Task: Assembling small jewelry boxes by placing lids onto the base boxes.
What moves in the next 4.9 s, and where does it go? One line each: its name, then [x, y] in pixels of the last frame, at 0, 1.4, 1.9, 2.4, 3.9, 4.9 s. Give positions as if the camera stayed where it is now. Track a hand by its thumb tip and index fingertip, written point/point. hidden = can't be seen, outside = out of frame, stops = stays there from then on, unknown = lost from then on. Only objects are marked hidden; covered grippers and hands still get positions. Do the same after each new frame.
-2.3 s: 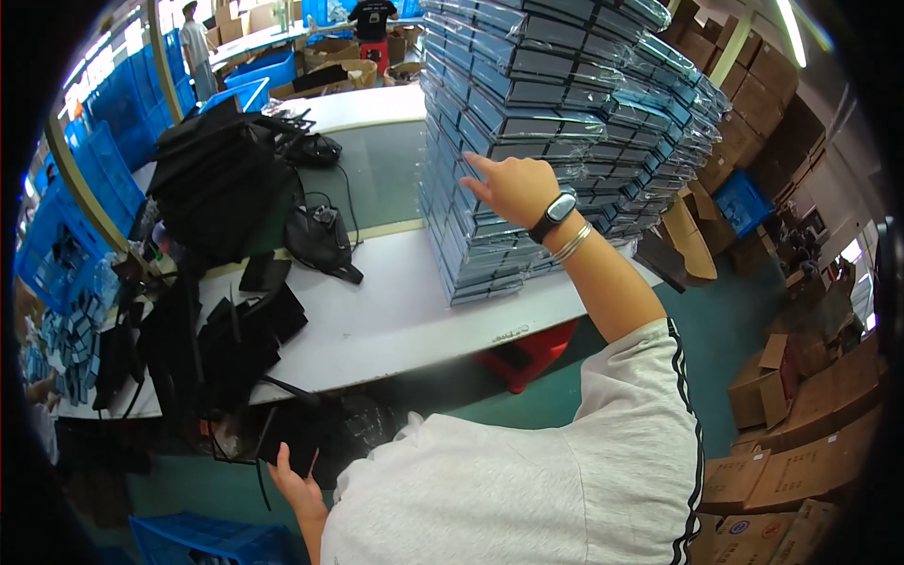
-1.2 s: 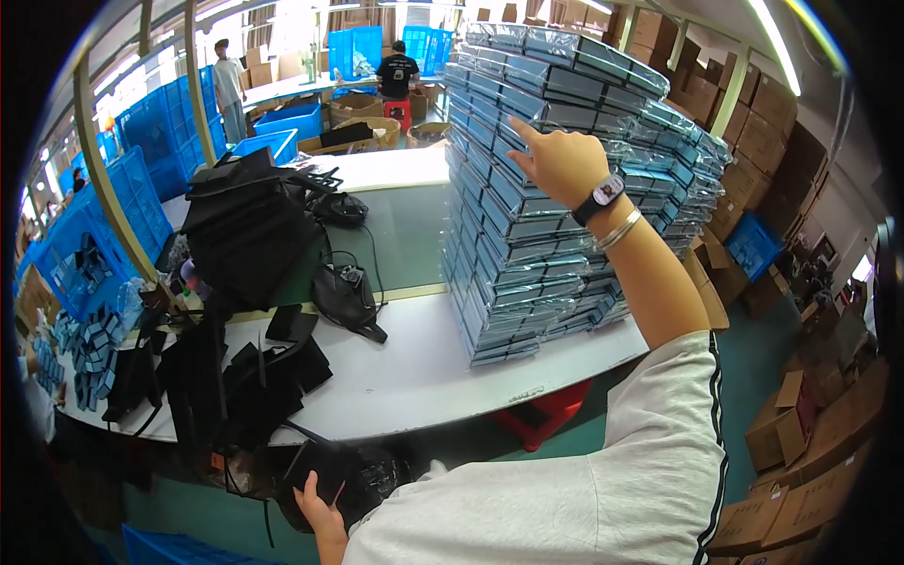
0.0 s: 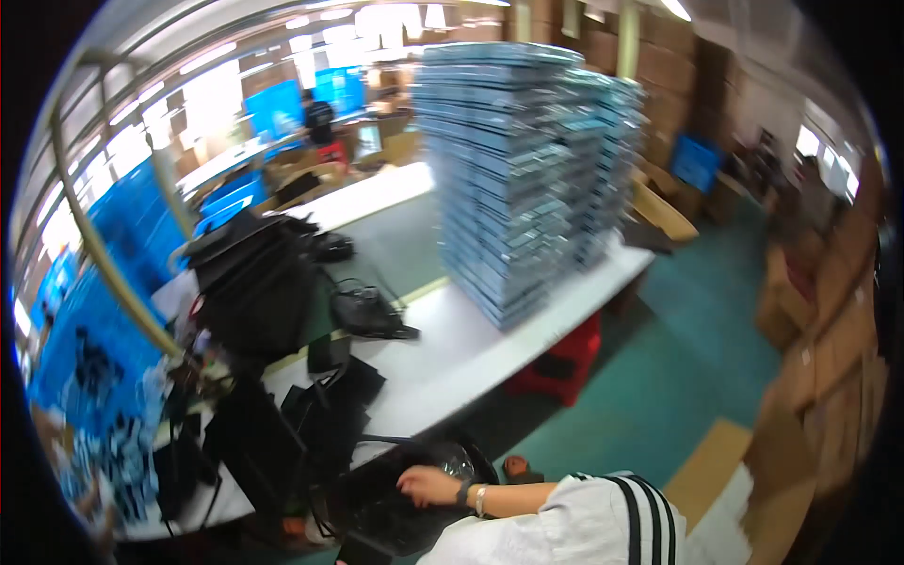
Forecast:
black foam insert pads: [363, 552] outside outside [135, 529] [121, 469] [108, 453]
light blue jewelry box base: hidden hidden [144, 459] [144, 459] [159, 448] [110, 452]
left hand: [330, 539]/[340, 531] outside outside [134, 536]/[128, 534] [117, 471]/[117, 463] [106, 464]/[115, 463]

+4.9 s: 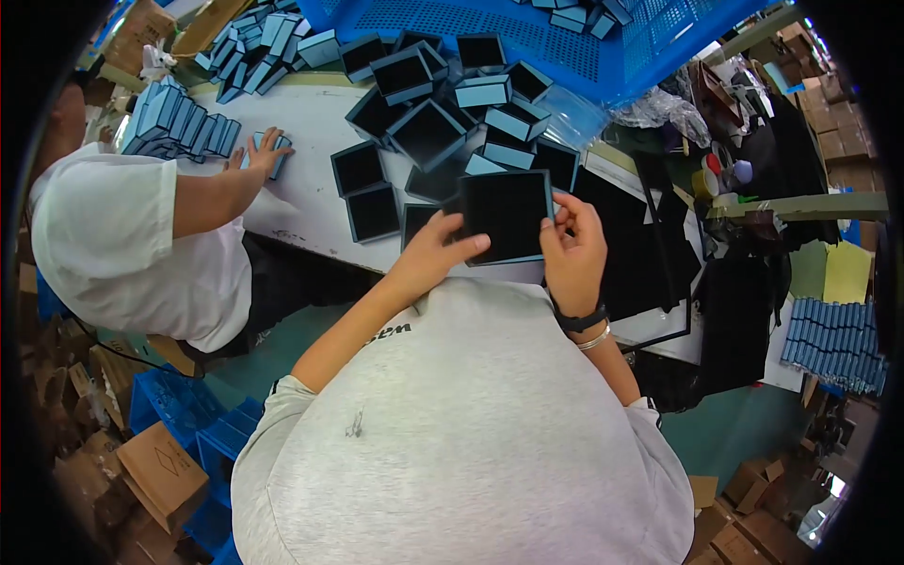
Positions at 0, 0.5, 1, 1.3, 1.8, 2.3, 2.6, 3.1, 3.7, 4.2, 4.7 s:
black foam insert pads: [501, 218] [472, 254] [481, 240] [482, 245] [475, 229] [359, 230] [313, 202] [332, 189] [376, 263] [387, 258] [396, 248]
light blue jewelry box base: [510, 215] [477, 249] [491, 246] [491, 251] [486, 236] [341, 204] [236, 153] stops
left hand: [482, 244]/[474, 225] [452, 224]/[455, 231] [458, 282]/[455, 263] [437, 256]/[437, 259] [440, 260]/[441, 245] [321, 210]/[317, 238] [324, 190]/[311, 218] [348, 217]/[332, 199] [376, 279]/[376, 272] [390, 272]/[390, 267] [403, 261]/[400, 253]
right hand: [545, 222]/[551, 198] [495, 245]/[508, 209] [529, 227]/[559, 193] [499, 319]/[489, 272] [509, 299]/[505, 261] [570, 245]/[586, 211] [575, 205]/[577, 192] [555, 88]/[558, 78] [552, 28]/outside [581, 17]/[548, 2] [583, 19]/[587, 1]

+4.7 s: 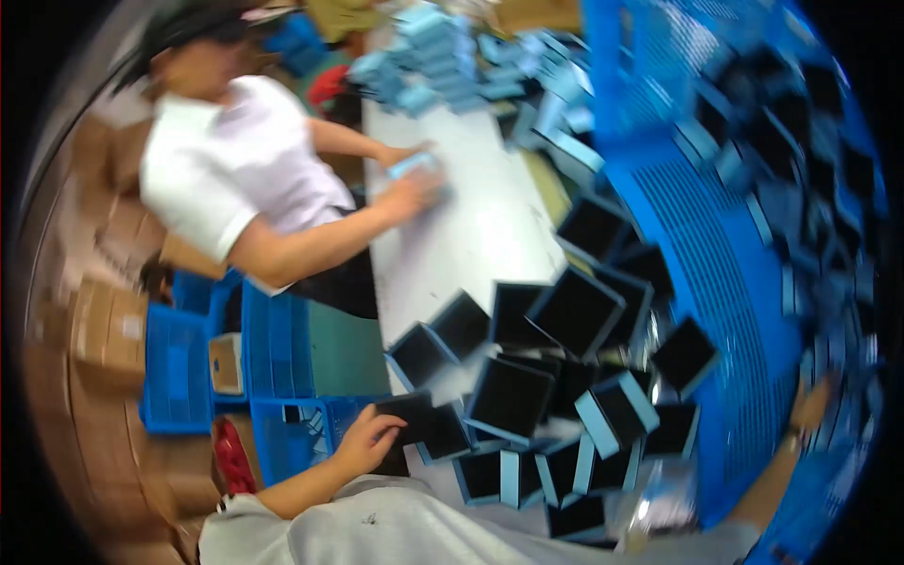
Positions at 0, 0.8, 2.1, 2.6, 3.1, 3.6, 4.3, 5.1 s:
black foam insert pads: [405, 418] [414, 410] [371, 506] [383, 498] [429, 530] [463, 512] [443, 509] [455, 519]
light blue jewelry box base: hidden [803, 340] [482, 510] [444, 507] [473, 531] [492, 503] [471, 503] [478, 511]
left hand: [395, 432]/[402, 425] [405, 428]/[412, 420] [364, 497]/[387, 486] [379, 484]/[424, 466] [426, 518]/[459, 509] [459, 493]/[508, 461] [455, 492]/[477, 484] [432, 514]/[503, 477]
right hand: [809, 377]/[830, 365] [828, 349]/[840, 320] [466, 533]/[509, 534] outside/[451, 545] [449, 559]/[486, 544] [479, 537]/[521, 523] [464, 523]/[496, 515] [465, 517]/[517, 515]

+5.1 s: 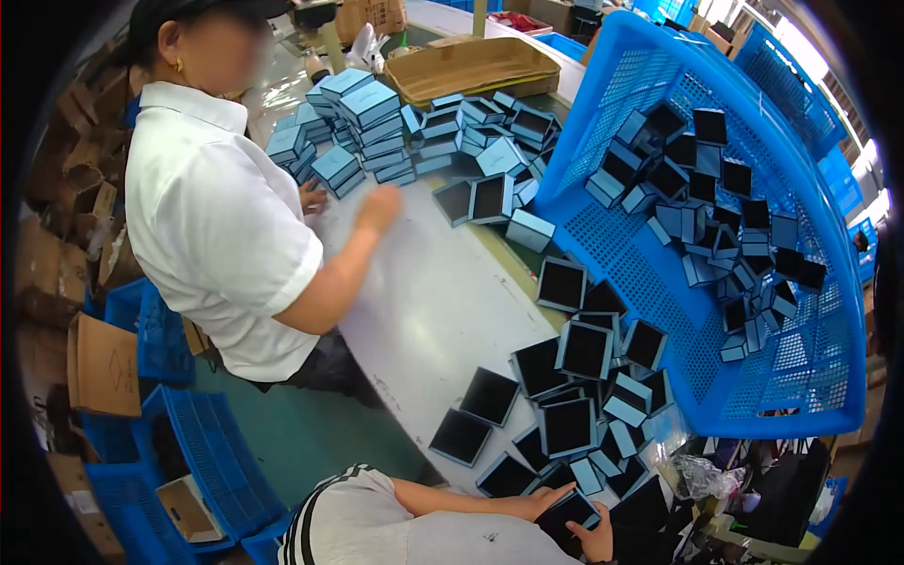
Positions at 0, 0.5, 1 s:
right hand: [569, 522]/[594, 500] [548, 561]/[602, 512] [570, 535]/[593, 518]

